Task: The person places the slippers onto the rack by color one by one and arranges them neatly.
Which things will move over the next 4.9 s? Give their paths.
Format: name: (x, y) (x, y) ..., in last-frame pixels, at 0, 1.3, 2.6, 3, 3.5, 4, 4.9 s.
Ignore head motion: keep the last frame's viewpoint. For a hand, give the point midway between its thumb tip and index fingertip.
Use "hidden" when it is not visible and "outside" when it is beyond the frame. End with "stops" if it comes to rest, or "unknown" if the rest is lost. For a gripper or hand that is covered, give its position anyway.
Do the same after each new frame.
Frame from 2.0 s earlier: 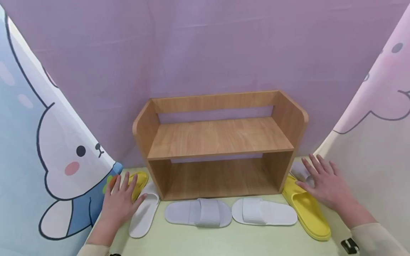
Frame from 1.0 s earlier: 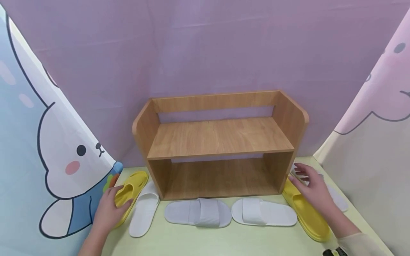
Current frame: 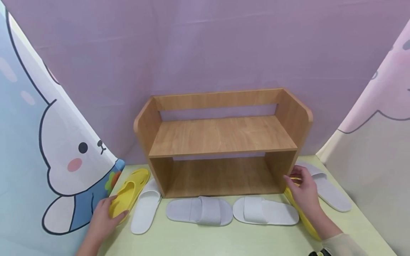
yellow slipper: (130, 192) (130, 191) (123, 174) (121, 169) (120, 161) (113, 153) (110, 141)
left hand: (120, 204) (119, 207) (115, 188) (112, 183) (111, 177) (104, 170) (101, 163)

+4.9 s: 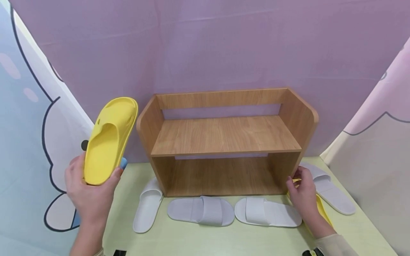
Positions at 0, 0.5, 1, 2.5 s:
yellow slipper: (110, 141) (119, 136) (141, 133) (170, 133)
left hand: (102, 161) (109, 156) (131, 152) (163, 147)

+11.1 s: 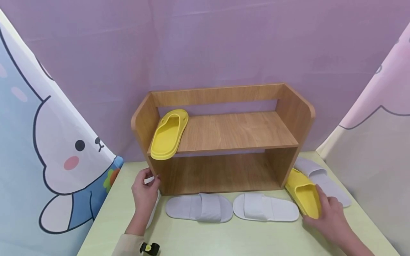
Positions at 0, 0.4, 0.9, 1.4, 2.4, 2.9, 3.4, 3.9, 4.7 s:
yellow slipper: (304, 194) (308, 185) (317, 168) (325, 154) (339, 136) (342, 131) (316, 132) (279, 132) (238, 133)
right hand: (311, 202) (315, 195) (323, 182) (329, 169) (340, 158) (343, 154) (321, 153) (289, 152) (249, 146)

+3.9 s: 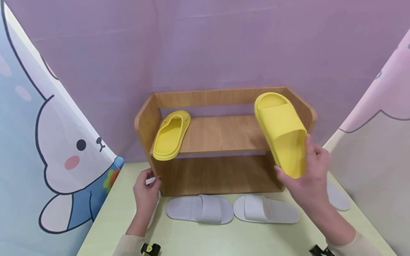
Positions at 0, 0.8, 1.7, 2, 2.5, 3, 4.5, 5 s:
yellow slipper: (282, 134) (240, 134) (219, 130) (217, 129) (213, 128) (209, 128) (199, 133) (198, 133)
right hand: (292, 153) (251, 147) (228, 137) (225, 136) (221, 135) (214, 136) (197, 147) (196, 147)

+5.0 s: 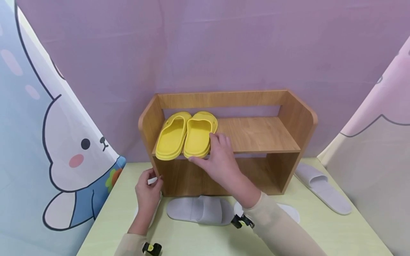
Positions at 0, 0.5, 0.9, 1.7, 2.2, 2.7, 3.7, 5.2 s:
right hand: (197, 147) (197, 147) (200, 149) (225, 163) (242, 172) (262, 182) (307, 184) (325, 190)

